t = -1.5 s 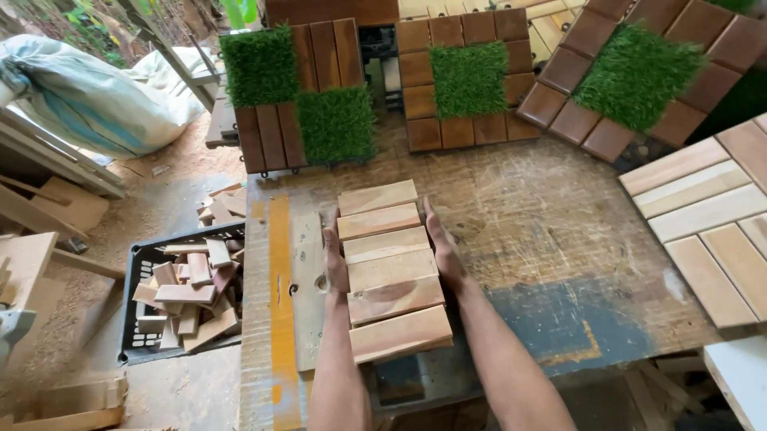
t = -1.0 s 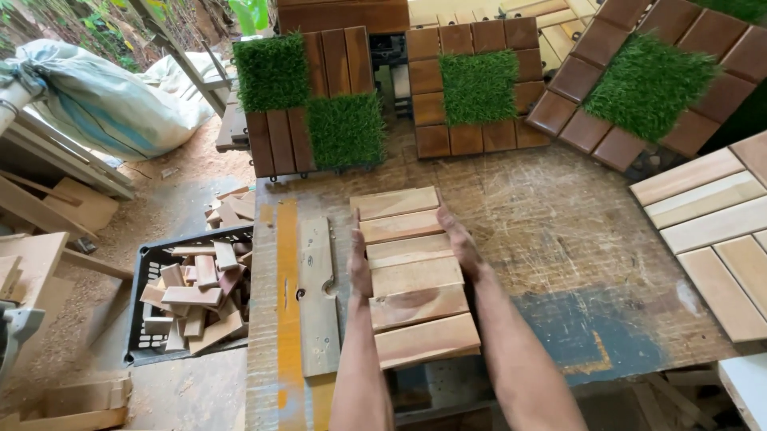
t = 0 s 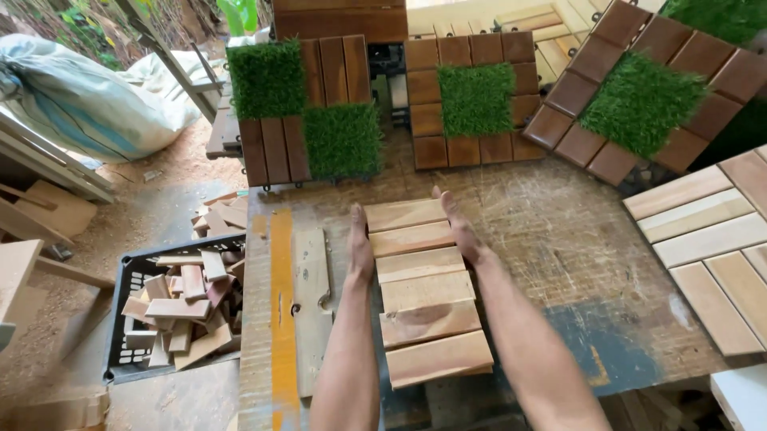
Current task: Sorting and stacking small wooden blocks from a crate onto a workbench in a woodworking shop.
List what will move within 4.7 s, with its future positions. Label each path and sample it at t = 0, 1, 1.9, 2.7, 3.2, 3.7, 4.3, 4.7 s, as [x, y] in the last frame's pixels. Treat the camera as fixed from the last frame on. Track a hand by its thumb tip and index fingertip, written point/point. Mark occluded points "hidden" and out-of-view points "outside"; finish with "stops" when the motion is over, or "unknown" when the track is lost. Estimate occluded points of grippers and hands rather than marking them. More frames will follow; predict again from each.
wooden slat with dark grain patch: [430, 323] [430, 323] [239, 349] [244, 373] [255, 313] [260, 276] [213, 342] [239, 401]
left hand: [354, 206]/[361, 204] [363, 369]/[359, 318] [196, 374]/[198, 348] [252, 391]/[237, 360] [261, 325]/[249, 305] [267, 286]/[256, 267] [210, 343]/[201, 322] [229, 414]/[197, 389]
right hand: [448, 191]/[435, 186] [465, 341]/[480, 289] [270, 354]/[283, 316] [268, 388]/[269, 366] [270, 323]/[277, 304] [273, 286]/[281, 269] [210, 407]/[243, 344] [265, 420]/[266, 394]

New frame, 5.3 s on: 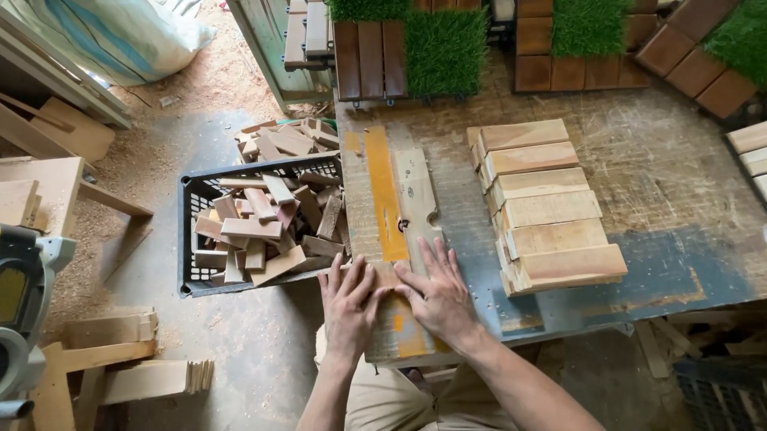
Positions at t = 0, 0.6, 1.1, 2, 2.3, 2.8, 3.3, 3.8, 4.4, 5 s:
wooden slat with dark grain patch: [372, 275] [365, 223] [359, 182] [285, 303] [281, 235] hidden hidden hidden hidden hidden
pinkish wooden slat: [573, 265] [573, 265] [573, 265] [573, 265] [573, 265] [573, 265] [560, 262] [429, 311] [367, 293] [362, 243]
left hand: [386, 291]/[373, 266] [380, 237]/[367, 215] [371, 195]/[360, 175] [219, 339]/[242, 307] [273, 259]/[271, 272] [360, 297]/[355, 283] [553, 302]/[534, 260] [403, 336]/[386, 313] [343, 293]/[314, 276] [374, 254]/[360, 236]
right hand: [400, 290]/[395, 267] [386, 235]/[386, 215] [376, 190]/[377, 172] [316, 268]/[306, 255] [327, 246]/[329, 210] [565, 299]/[557, 281] [594, 289]/[624, 255] [467, 319]/[477, 293] [386, 308]/[393, 268] [383, 255]/[386, 226]

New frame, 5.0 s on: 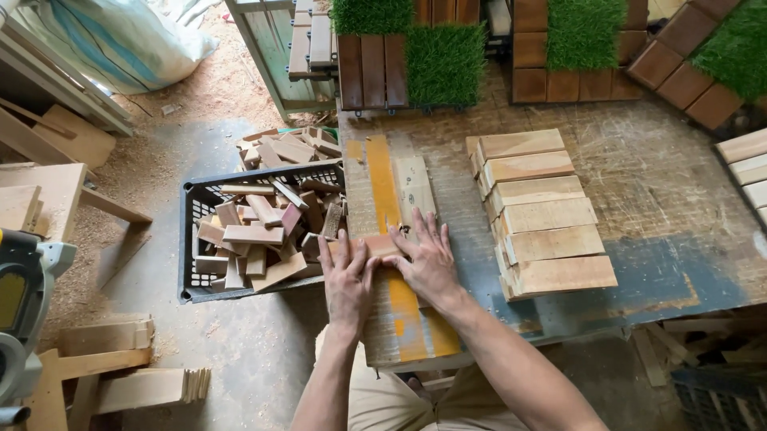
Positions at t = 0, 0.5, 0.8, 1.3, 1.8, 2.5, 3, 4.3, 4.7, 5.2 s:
pinkish wooden slat: [366, 248] [363, 236] [362, 232] [363, 225] [361, 213] [363, 180] [354, 218] [373, 255] [372, 241] [372, 221]
left hand: [378, 259]/[364, 241] [379, 246]/[364, 228] [378, 242]/[363, 224] [377, 235]/[362, 217] [374, 222]/[360, 205] [372, 189]/[361, 174] [365, 218]/[345, 218] [384, 266]/[368, 247] [383, 252]/[367, 233] [381, 230]/[365, 212]
right hand: [387, 260]/[390, 231] [384, 247]/[387, 217] [383, 244]/[388, 214] [383, 236]/[387, 207] [383, 223]/[383, 195] [387, 185]/[387, 173] [403, 234]/[401, 218] [391, 264]/[400, 224] [390, 251]/[397, 218] [388, 227]/[394, 197]

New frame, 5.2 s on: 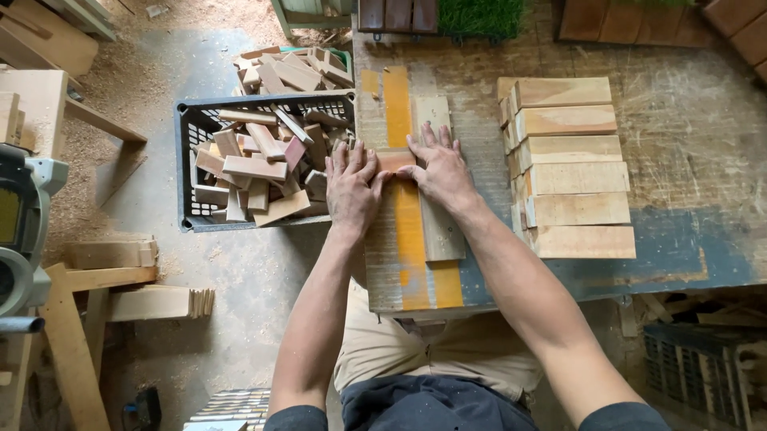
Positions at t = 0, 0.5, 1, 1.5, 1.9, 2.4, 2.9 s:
pinkish wooden slat: [381, 162] [376, 123] [372, 120] [370, 234] [355, 267] [236, 158] hidden
left hand: [391, 173]/[375, 152] [366, 133]/[362, 111] [354, 126]/[353, 122] [287, 238]/[330, 222] [318, 299]/[315, 271] [265, 200]/[251, 199] [502, 267]/[499, 238]
right hand: [399, 172]/[408, 139] [397, 127]/[402, 98] [394, 138]/[386, 111] [424, 230]/[412, 211] [390, 270]/[388, 251] [425, 278]/[420, 255] [636, 258]/[643, 245]

